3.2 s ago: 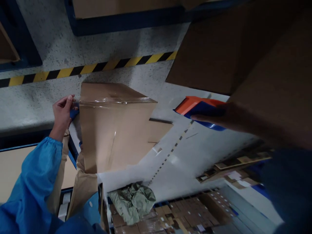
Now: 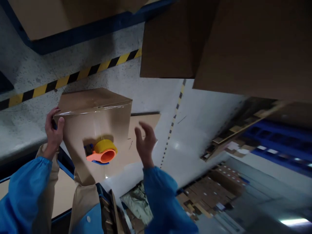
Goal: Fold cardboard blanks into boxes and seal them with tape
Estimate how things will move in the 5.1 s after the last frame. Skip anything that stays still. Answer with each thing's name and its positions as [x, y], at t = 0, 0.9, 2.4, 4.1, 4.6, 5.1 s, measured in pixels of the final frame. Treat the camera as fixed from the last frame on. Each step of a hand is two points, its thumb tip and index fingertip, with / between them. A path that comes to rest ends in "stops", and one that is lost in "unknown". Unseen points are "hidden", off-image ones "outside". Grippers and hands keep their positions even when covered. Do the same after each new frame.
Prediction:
orange and blue tape dispenser: [101, 152] [101, 152] [101, 152] [92, 212] [91, 199] [92, 215]
taped brown cardboard box: [97, 133] [98, 133] [95, 133] [125, 156] stops
left hand: [64, 119]/[60, 112] [62, 113]/[58, 111] [68, 113]/[63, 105] [149, 178]/[148, 169] [145, 170]/[142, 162] [148, 178]/[148, 173]
right hand: [134, 132]/[134, 126] [125, 97]/[128, 100] [142, 137]/[136, 130] [94, 213]/[84, 221] [92, 199]/[83, 203] [94, 215]/[84, 220]

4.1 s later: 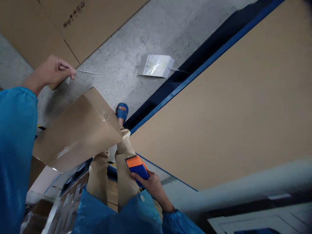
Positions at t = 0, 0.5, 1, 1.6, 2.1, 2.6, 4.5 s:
orange and blue tape dispenser: [138, 168] [136, 157] [144, 169] [145, 169] [148, 171] [139, 158] [87, 139]
taped brown cardboard box: [78, 131] [78, 131] [78, 131] [78, 131] [78, 131] [78, 131] [88, 121]
left hand: [76, 73]/[71, 76] [79, 73]/[77, 75] [79, 75]/[76, 75] [85, 69]/[84, 62] [81, 68]/[78, 64] [83, 73]/[77, 70] [90, 94]/[88, 88]
right hand: [133, 172]/[141, 179] [131, 159]/[137, 165] [138, 171]/[143, 177] [139, 173]/[146, 181] [143, 174]/[150, 181] [136, 162]/[140, 164] [115, 145]/[118, 139]

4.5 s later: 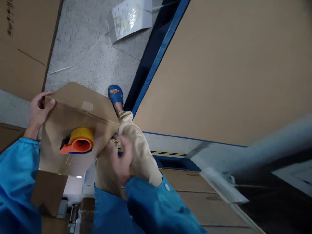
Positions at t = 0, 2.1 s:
taped brown cardboard box: [78, 127] [78, 146]
right hand: [107, 144]/[110, 135] [88, 171]/[89, 160]

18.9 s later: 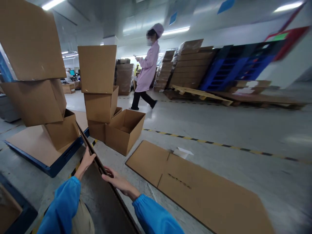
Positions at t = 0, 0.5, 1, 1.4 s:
brown cardboard box blank: [107, 192] [124, 181] [129, 172] [117, 160]
left hand: [97, 154]/[93, 145] [92, 158]/[93, 148] [83, 169]/[87, 157] [78, 134]/[76, 129]
right hand: [103, 175]/[103, 166] [132, 155]/[127, 155] [155, 144]/[150, 140] [152, 149]/[158, 137]

